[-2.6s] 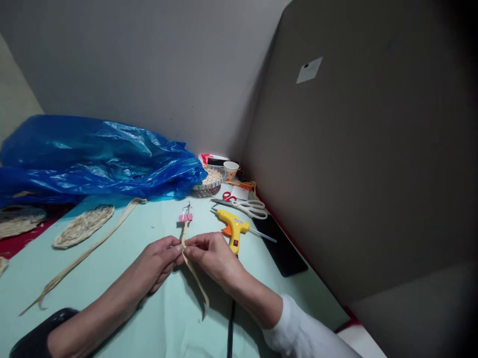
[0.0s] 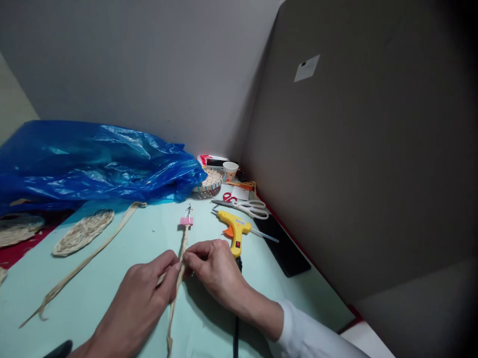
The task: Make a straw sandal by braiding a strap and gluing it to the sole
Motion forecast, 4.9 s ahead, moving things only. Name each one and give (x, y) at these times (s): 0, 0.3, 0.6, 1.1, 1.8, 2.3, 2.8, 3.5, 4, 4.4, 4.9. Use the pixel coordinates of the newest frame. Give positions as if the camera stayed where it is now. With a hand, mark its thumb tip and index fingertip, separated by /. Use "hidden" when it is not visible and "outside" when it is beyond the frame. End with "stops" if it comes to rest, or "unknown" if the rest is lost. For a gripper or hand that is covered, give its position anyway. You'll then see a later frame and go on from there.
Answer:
left hand: (184, 262)/(174, 285) (189, 279)/(190, 288) (190, 278)/(187, 293) (191, 251)/(186, 260) (190, 260)/(182, 276) (191, 259)/(188, 271) (189, 259)/(187, 259) (183, 269)/(172, 297) (191, 285)/(185, 310) (191, 251)/(187, 259) (189, 267)/(179, 284)
right hand: (188, 258)/(180, 273) (185, 258)/(183, 276) (181, 260)/(174, 267) (183, 257)/(177, 266) (190, 266)/(194, 275) (165, 304)/(172, 305) (185, 252)/(185, 254) (183, 259)/(175, 275) (174, 262)/(173, 275) (174, 261)/(177, 283) (177, 271)/(186, 259)

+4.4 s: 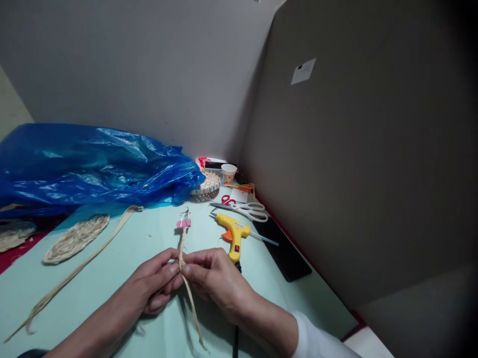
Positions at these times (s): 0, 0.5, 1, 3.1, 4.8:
left hand: (188, 257)/(185, 265) (187, 274)/(176, 292) (188, 271)/(175, 283) (179, 271)/(176, 281) (190, 276)/(177, 292)
right hand: (171, 269)/(173, 292) (174, 279)/(184, 265) (188, 278)/(186, 270) (175, 267)/(174, 284) (185, 285)/(181, 278)

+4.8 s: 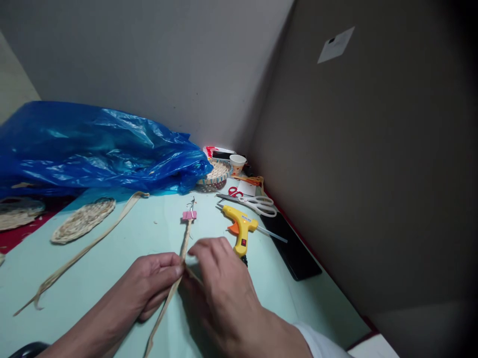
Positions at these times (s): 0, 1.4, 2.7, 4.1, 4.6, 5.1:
right hand: (189, 276)/(186, 268) (176, 265)/(180, 275) (183, 289)/(185, 303) (181, 274)/(184, 280) (186, 278)/(182, 286) (183, 273)/(185, 277)

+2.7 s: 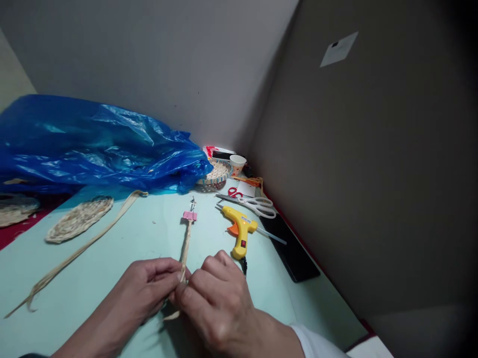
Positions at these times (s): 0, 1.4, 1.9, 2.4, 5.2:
left hand: (191, 276)/(188, 284) (183, 271)/(175, 270) unknown
right hand: (185, 291)/(185, 305) (181, 275)/(184, 282) (186, 279)/(182, 288) (184, 274)/(185, 279) unknown

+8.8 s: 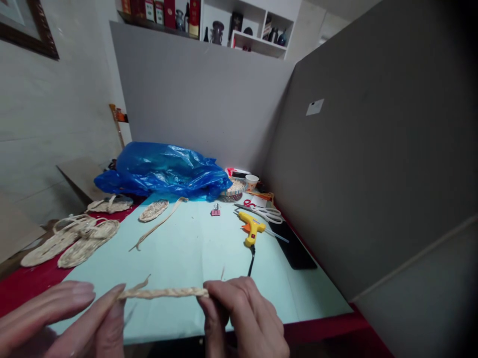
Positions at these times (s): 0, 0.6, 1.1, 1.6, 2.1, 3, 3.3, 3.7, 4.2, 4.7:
braided straw strap: (163, 292) (144, 248) (158, 197) (162, 193) (162, 161) (190, 253) (192, 260) (195, 265) (197, 268) (196, 270)
woven straw sole: (153, 211) (153, 211) (153, 211) (155, 214) (156, 189) (189, 276) (193, 275) (197, 274) (194, 280) (193, 280)
right hand: (216, 282)/(205, 287) (161, 267)/(167, 271) (161, 202)/(164, 204) (163, 195)/(165, 197) (159, 175)/(170, 184) (201, 260)/(196, 258) (203, 261)/(195, 265) (208, 265)/(203, 264) (206, 265)/(205, 266) (208, 268)/(207, 268)

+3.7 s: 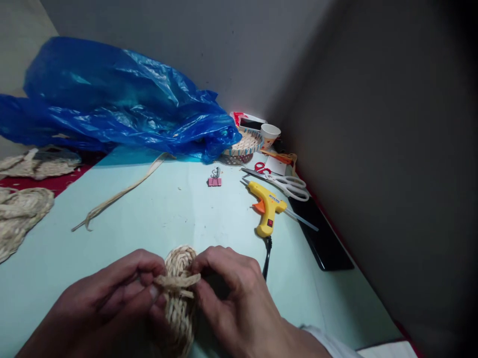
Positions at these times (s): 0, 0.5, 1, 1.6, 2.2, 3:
braided straw strap: (177, 282) (181, 280) (181, 280) (181, 281) (181, 279) (150, 228)
woven straw sole: (178, 303) (175, 305) (174, 302) (171, 301) (167, 311) (151, 349)
left hand: (161, 279)/(159, 281) (162, 277)/(163, 280) (157, 276)/(162, 287) (158, 271)/(162, 285) (159, 267)/(160, 282) (167, 274)/(166, 268)
right hand: (199, 282)/(190, 288) (197, 279)/(193, 288) (200, 279)/(198, 288) (188, 287)/(196, 298) (183, 294)/(198, 299) (188, 200)/(185, 204)

